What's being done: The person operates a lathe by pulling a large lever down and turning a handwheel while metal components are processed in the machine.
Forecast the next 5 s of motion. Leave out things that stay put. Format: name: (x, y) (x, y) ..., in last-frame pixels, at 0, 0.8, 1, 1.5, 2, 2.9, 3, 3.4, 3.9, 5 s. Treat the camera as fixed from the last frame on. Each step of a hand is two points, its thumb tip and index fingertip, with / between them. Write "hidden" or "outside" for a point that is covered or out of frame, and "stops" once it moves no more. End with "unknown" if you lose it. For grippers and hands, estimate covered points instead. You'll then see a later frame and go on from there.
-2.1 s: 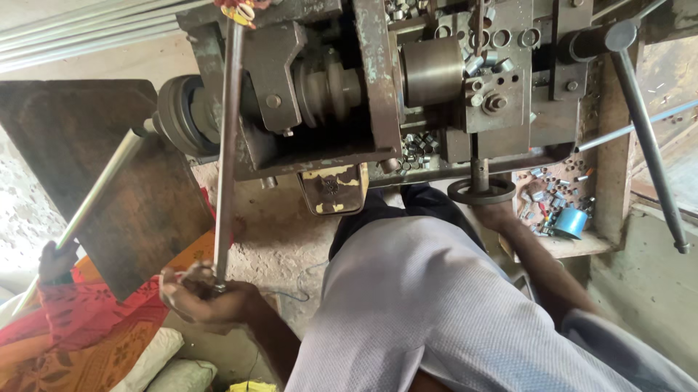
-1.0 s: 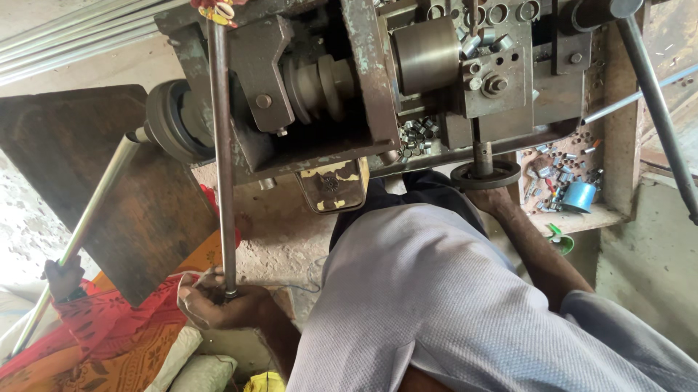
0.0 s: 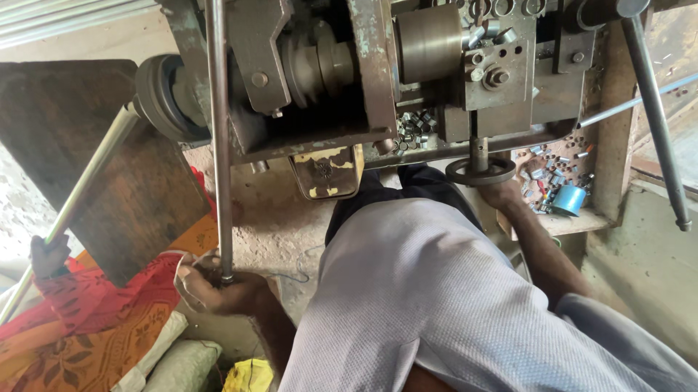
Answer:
long steel lathe lever: (221, 137) (225, 155) (212, 166) (220, 163) (218, 144) (191, 115) stops
round metal handwheel: (481, 171) (477, 151) (470, 140) (468, 134) (472, 146) (475, 163) (474, 163) (476, 159) stops
left hand: (182, 270)/(191, 258) (229, 251)/(220, 241) (220, 245)/(206, 238) (228, 232)/(211, 223) (180, 239)/(179, 224) (128, 267)/(136, 257) (123, 266)/(132, 254) (124, 257)/(137, 247) (126, 259)/(135, 250) (131, 255)/(137, 245)
right hand: (467, 177)/(471, 180) (444, 163)/(436, 156) (433, 157)/(426, 149) (434, 152)/(431, 146) (443, 161)/(436, 151) (442, 168)/(448, 166) (433, 169)/(439, 165) (490, 179)/(480, 182) (485, 183)/(481, 179) (529, 151)/(494, 170)

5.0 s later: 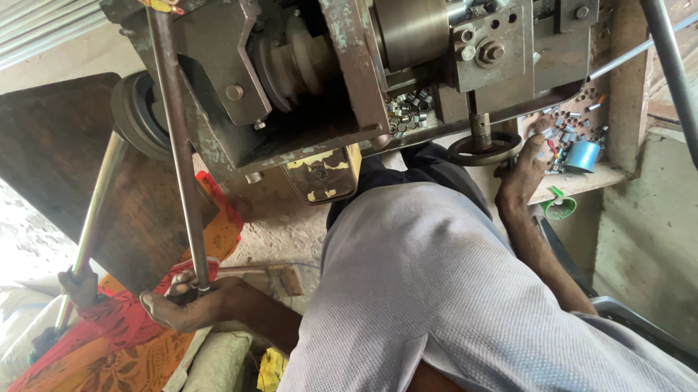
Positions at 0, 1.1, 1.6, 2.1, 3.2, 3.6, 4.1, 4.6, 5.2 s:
long steel lathe lever: (181, 148) (181, 149) (185, 154) (185, 155) (184, 153) (187, 152) (184, 153) (180, 150) (203, 154)
left hand: (148, 300)/(153, 286) (148, 301)/(150, 290) (150, 297)/(161, 289) (187, 288)/(164, 298) (149, 305)/(148, 289) (170, 297)/(150, 297) (152, 305)/(149, 290) (175, 291)/(155, 292) (219, 282)/(190, 300)
right hand: (539, 140)/(502, 160) (552, 128)/(515, 156) (462, 165)/(457, 167) (461, 159)/(464, 154) (494, 157)/(478, 170) (552, 128)/(524, 160) (548, 129)/(507, 151) (460, 155)/(461, 155) (486, 153)/(483, 146)

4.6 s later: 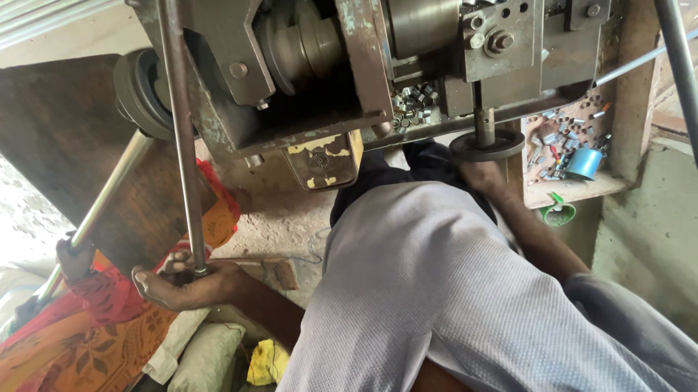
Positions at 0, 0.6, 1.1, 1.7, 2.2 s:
long steel lathe lever: (183, 130) (207, 132) (207, 136) (207, 133) (186, 124)
left hand: (171, 272)/(151, 271) (217, 264)/(187, 280) (218, 265)/(189, 280) (211, 265)/(185, 276) (154, 281)/(147, 269)
right hand: (465, 152)/(465, 152) (491, 151)/(489, 144) (464, 155)/(461, 147) (465, 155)/(463, 147) (496, 167)/(483, 173)

